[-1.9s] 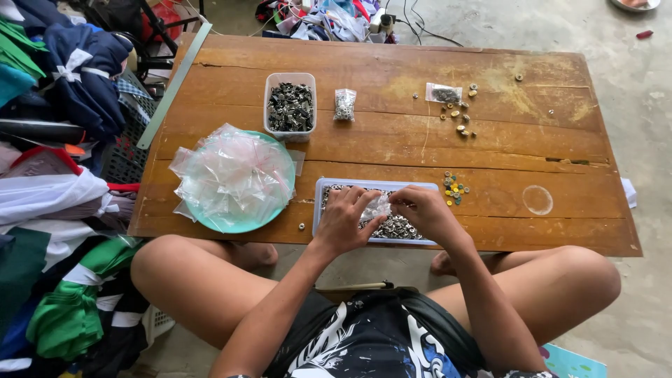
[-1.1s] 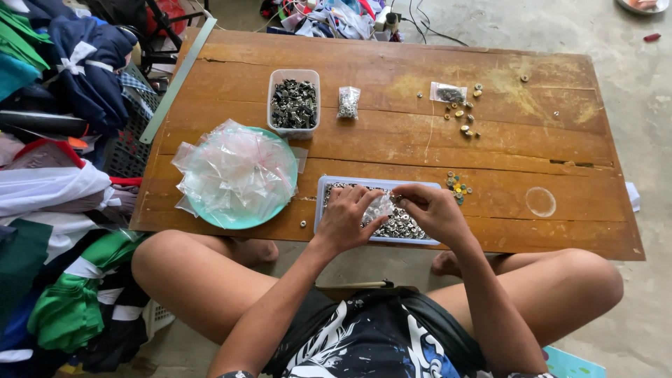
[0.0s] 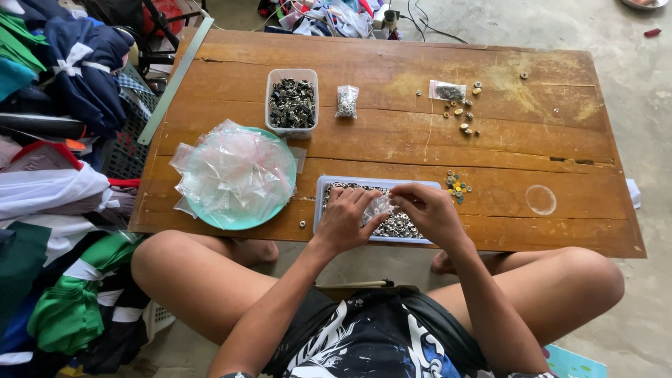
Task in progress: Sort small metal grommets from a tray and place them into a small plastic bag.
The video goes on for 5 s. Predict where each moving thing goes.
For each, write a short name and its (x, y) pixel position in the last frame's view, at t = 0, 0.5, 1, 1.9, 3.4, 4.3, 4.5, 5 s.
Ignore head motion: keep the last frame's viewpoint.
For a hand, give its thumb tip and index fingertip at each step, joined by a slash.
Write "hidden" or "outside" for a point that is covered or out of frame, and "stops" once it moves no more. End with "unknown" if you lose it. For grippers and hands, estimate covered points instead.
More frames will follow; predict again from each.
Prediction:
left hand: (387, 217)/(383, 192) (386, 215)/(384, 191) (385, 219)/(385, 194) (385, 225)/(386, 199) (388, 237)/(386, 196) (385, 224)/(383, 199) (382, 220)/(379, 195) (382, 214)/(378, 190)
right hand: (394, 198)/(390, 190) (389, 212)/(380, 201) (381, 220)/(367, 208) (382, 226)/(371, 214) (389, 227)/(371, 214) (396, 223)/(377, 209) (409, 203)/(397, 193) (388, 221)/(384, 206)

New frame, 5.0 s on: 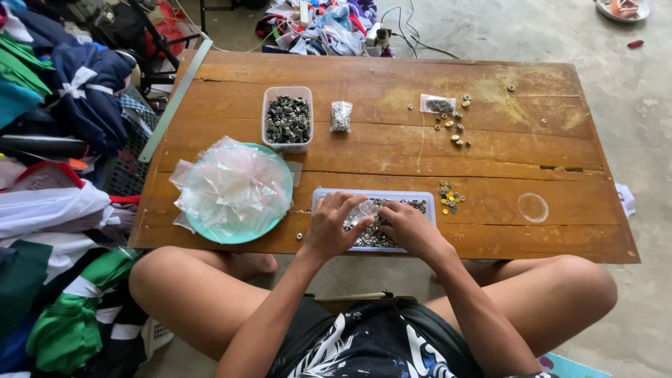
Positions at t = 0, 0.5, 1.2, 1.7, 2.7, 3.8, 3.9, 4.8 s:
right hand: (381, 229)/(377, 214) (386, 213)/(374, 205) (388, 215)/(382, 213) (385, 214)/(379, 211) (388, 217)/(379, 209) (386, 210)/(378, 204) (389, 212)/(379, 206) (388, 206)/(374, 201)

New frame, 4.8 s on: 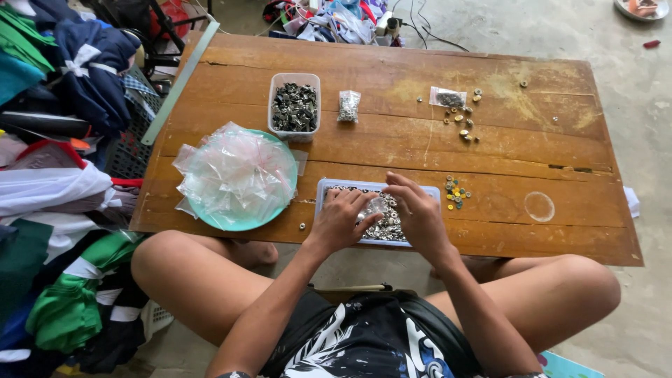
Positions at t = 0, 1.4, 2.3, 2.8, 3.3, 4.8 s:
right hand: (396, 197)/(382, 191) (390, 212)/(383, 206) (392, 211)/(385, 199) (391, 211)/(385, 201) (392, 210)/(385, 199) (389, 210)/(384, 205)

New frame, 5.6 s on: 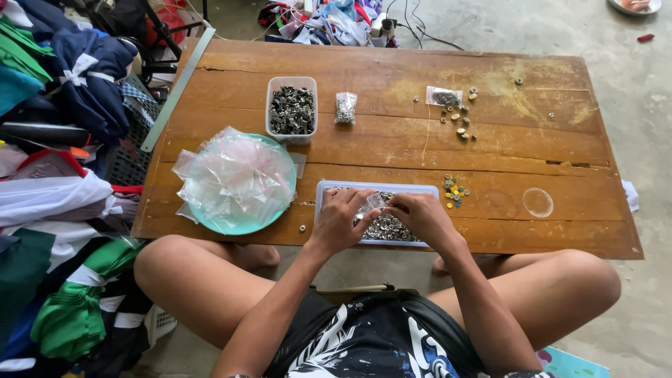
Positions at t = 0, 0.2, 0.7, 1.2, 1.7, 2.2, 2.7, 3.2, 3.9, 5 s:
right hand: (388, 211)/(388, 207) (388, 209)/(385, 208) (395, 205)/(387, 200) (389, 203)/(386, 196) (390, 201)/(386, 195) (383, 205)/(388, 197) (392, 199)/(391, 195) (379, 223)/(376, 210) (391, 205)/(385, 195) (396, 199)/(387, 194)

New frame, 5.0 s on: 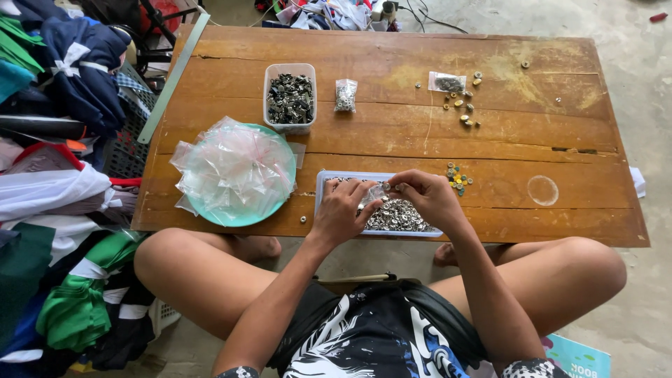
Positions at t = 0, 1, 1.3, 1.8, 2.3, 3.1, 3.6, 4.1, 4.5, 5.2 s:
right hand: (399, 186)/(390, 181) (382, 218)/(380, 195) (391, 208)/(381, 200) (392, 202)/(382, 197) (391, 193)/(388, 184) (387, 196)/(381, 185) (386, 201)/(382, 189) (387, 198)/(383, 188) (393, 198)/(381, 189) (390, 201)/(379, 194)

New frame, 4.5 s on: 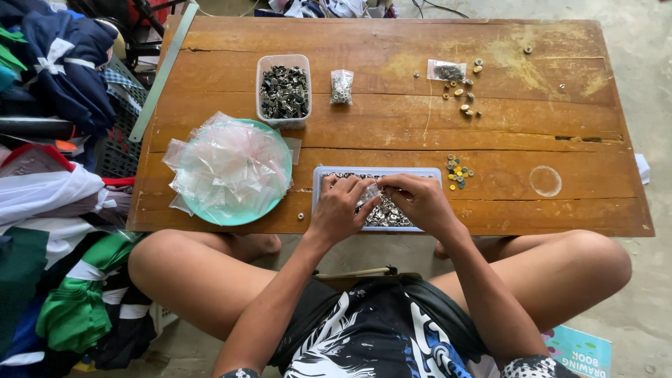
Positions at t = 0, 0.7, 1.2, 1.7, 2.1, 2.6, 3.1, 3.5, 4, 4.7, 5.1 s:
right hand: (391, 190)/(379, 182) (388, 194)/(377, 187) (387, 191)/(381, 184) (387, 193)/(380, 185) (386, 195)/(379, 187) (385, 201)/(380, 192) (392, 197)/(377, 187) (379, 213)/(380, 189) (388, 195)/(383, 190) (395, 194)/(385, 187) (388, 191)/(385, 179)

